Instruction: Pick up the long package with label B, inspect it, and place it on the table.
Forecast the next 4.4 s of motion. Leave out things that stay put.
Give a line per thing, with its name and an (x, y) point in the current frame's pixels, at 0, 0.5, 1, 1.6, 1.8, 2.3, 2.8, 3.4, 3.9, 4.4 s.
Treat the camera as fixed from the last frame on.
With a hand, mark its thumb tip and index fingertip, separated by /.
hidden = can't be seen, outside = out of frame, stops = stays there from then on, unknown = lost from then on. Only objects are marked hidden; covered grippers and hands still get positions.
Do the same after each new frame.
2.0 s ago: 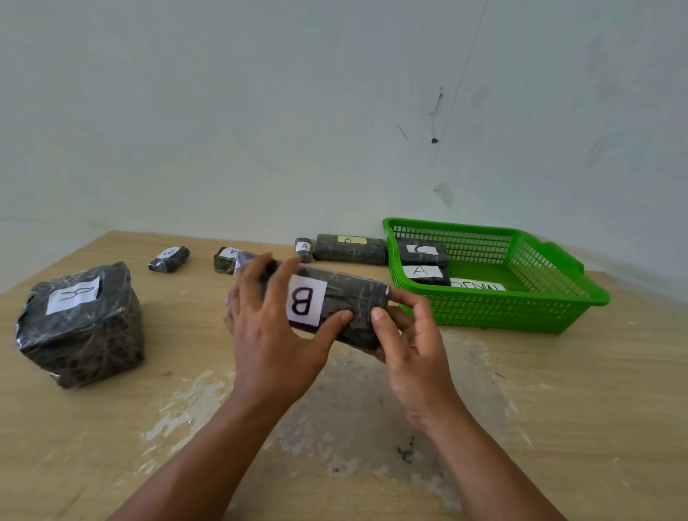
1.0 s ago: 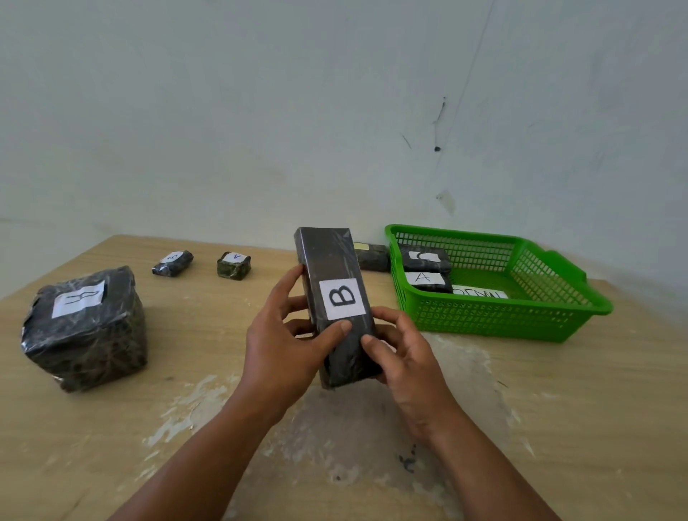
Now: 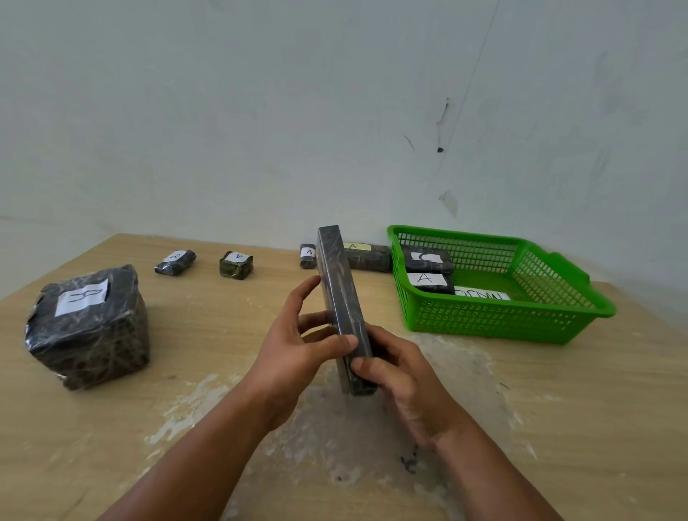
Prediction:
long flat black package labeled B: (344, 309) (324, 325) (347, 326) (356, 337) (356, 335) (355, 328) (357, 321) (331, 293) (362, 316) (352, 300)
left hand: (351, 340)/(324, 275) (287, 282)/(270, 275) (300, 284)/(288, 266) (328, 319)/(305, 302) (333, 329)/(306, 302) (328, 339)/(306, 295) (308, 335)/(308, 283) (328, 315)/(334, 277) (356, 344)/(366, 305) (354, 340)/(360, 307)
right hand: (354, 360)/(334, 326) (370, 339)/(344, 329) (403, 307)/(404, 281) (386, 325)/(403, 311) (393, 332)/(403, 309) (386, 342)/(408, 285) (406, 345)/(419, 282) (362, 330)/(379, 287) (384, 320)/(372, 292) (379, 324)/(379, 292)

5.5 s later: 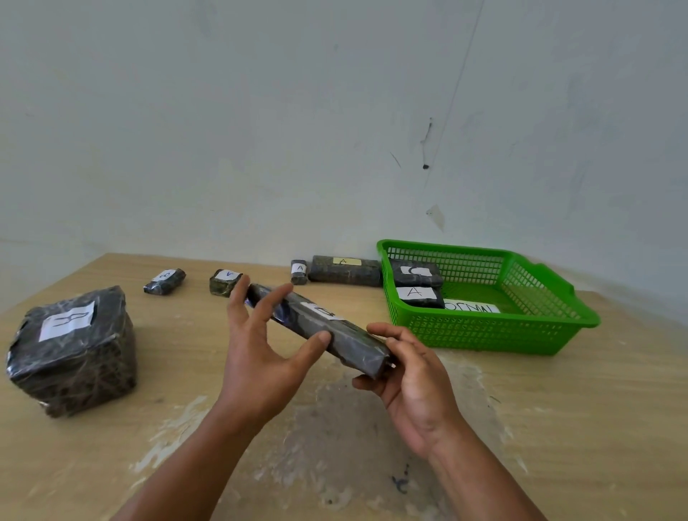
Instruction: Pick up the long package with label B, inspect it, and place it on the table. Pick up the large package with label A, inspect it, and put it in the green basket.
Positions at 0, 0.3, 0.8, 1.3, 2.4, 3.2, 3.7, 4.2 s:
long flat black package labeled B: (320, 328) (321, 333) (337, 329) (334, 327) (334, 297) (336, 291) stops
left hand: (333, 337)/(298, 284) (325, 331)/(280, 287) (296, 323)/(271, 282) (271, 321)/(262, 301) (310, 306)/(297, 289) (300, 306)/(293, 278) (259, 305)/(256, 283) (39, 333)/(14, 302)
right hand: (387, 340)/(367, 331) (371, 339)/(362, 326) (374, 350)/(379, 326) (367, 353)/(378, 313) (343, 322)/(351, 295) (340, 321)/(355, 293) (288, 346)/(288, 332) (79, 353)/(100, 352)

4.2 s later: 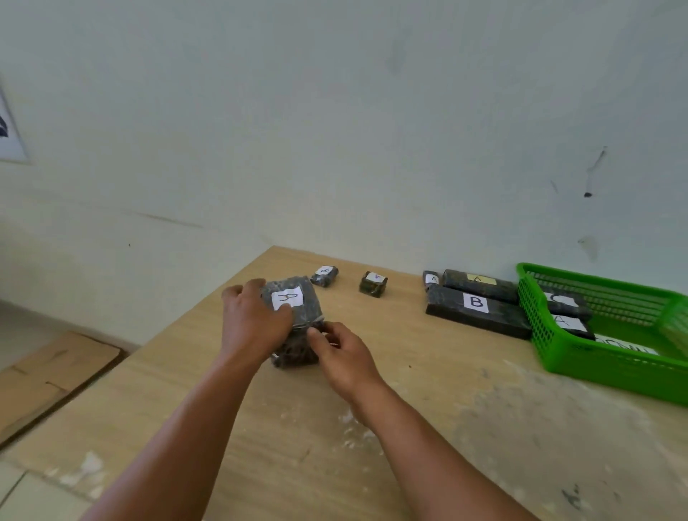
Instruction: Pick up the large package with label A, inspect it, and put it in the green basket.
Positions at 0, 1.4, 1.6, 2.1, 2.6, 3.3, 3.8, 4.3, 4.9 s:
large black wrapped package labeled A: (292, 319) (525, 377) (527, 381) (531, 373) (518, 360) (505, 353) (544, 398) (552, 369) (534, 354)
left hand: (283, 306)/(262, 280) (497, 355)/(493, 338) (502, 360)/(496, 344) (510, 371)/(490, 307) (519, 346)/(481, 302) (492, 334)/(475, 309) (546, 362)/(530, 320) (557, 363)/(526, 298) (540, 362)/(518, 314)
right hand: (309, 325)/(310, 326) (579, 376)/(564, 356) (575, 381)/(565, 362) (575, 388)/(573, 345) (569, 384)/(561, 365) (552, 393)/(535, 387) (571, 365)/(557, 338) (575, 372)/(588, 315) (566, 374)/(570, 324)

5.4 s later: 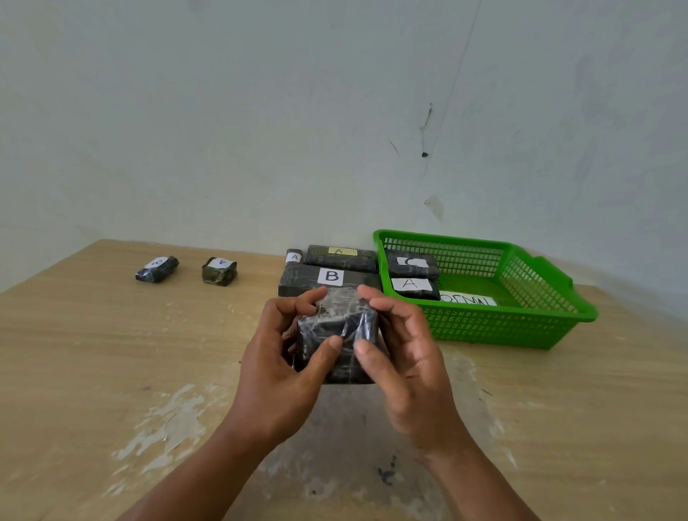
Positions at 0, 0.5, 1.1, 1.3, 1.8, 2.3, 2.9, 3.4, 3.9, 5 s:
large black wrapped package labeled A: (339, 337) (348, 329) (355, 348) (355, 348) (341, 352) (341, 370) (352, 331) (345, 326) (344, 333) (341, 344)
left hand: (335, 340)/(315, 316) (353, 352)/(324, 332) (341, 351)/(350, 291) (347, 349)/(341, 307) (343, 332)/(319, 317) (341, 346)/(334, 304) (349, 372)/(337, 284) (330, 328)/(321, 276) (334, 333)/(332, 288) (338, 342)/(304, 290)
right hand: (363, 348)/(371, 308) (367, 329)/(372, 300) (367, 351)/(394, 305) (387, 332)/(404, 296) (374, 345)/(378, 301) (375, 333)/(381, 301) (350, 361)/(379, 294) (347, 356)/(378, 294) (349, 352)/(366, 299) (361, 339)/(372, 330)

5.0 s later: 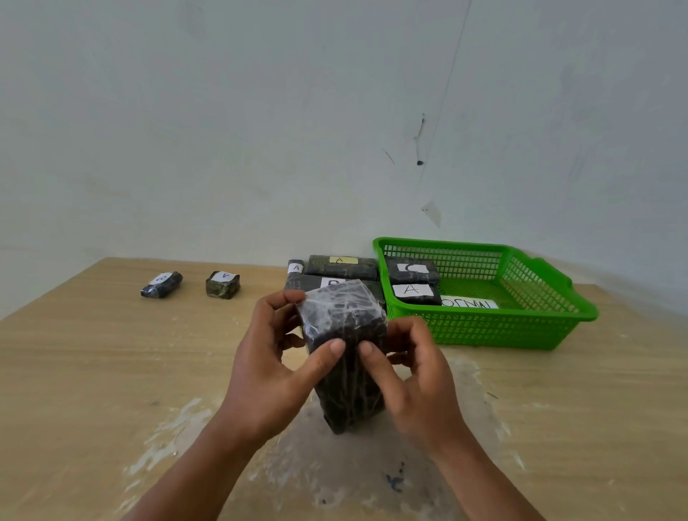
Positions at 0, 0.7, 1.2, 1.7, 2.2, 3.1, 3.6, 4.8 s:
large black wrapped package labeled A: (345, 352) (347, 384) (344, 375) (344, 357) (346, 353) (351, 351) (365, 331) (329, 330)
left hand: (342, 350)/(307, 301) (343, 352)/(327, 302) (348, 369)/(322, 310) (340, 366)/(334, 315) (340, 369)/(339, 312) (354, 355)/(340, 314) (332, 340)/(322, 298) (342, 347)/(280, 292)
right hand: (364, 346)/(375, 337) (357, 358)/(368, 326) (351, 368)/(361, 337) (356, 353)/(364, 319) (356, 357)/(358, 317) (380, 329)/(348, 334) (369, 332)/(366, 316) (363, 353)/(369, 346)

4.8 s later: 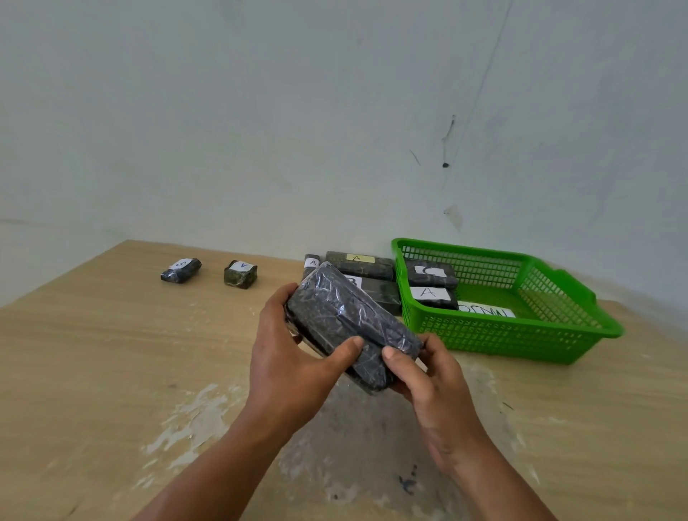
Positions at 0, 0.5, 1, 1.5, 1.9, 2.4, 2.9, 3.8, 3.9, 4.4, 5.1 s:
large black wrapped package labeled A: (349, 327) (352, 326) (342, 334) (368, 383) (364, 361) (364, 333) (361, 334) (369, 342) (370, 348) (365, 326) (393, 291)
left hand: (362, 344)/(303, 285) (365, 344)/(304, 282) (336, 318)/(302, 279) (362, 350)/(351, 303) (355, 337)/(326, 289) (324, 314)/(318, 301) (325, 318)/(310, 300) (349, 372)/(350, 323) (345, 371)/(346, 322) (331, 311)/(323, 277) (356, 274)/(351, 265)
right hand: (384, 352)/(388, 346) (388, 349)/(393, 347) (377, 361)/(378, 350) (383, 348)/(387, 342) (381, 365)/(380, 319) (376, 377)/(400, 318) (394, 357)/(410, 302) (410, 337)/(440, 293) (408, 340)/(424, 299) (397, 337)/(414, 311) (401, 327)/(453, 243)

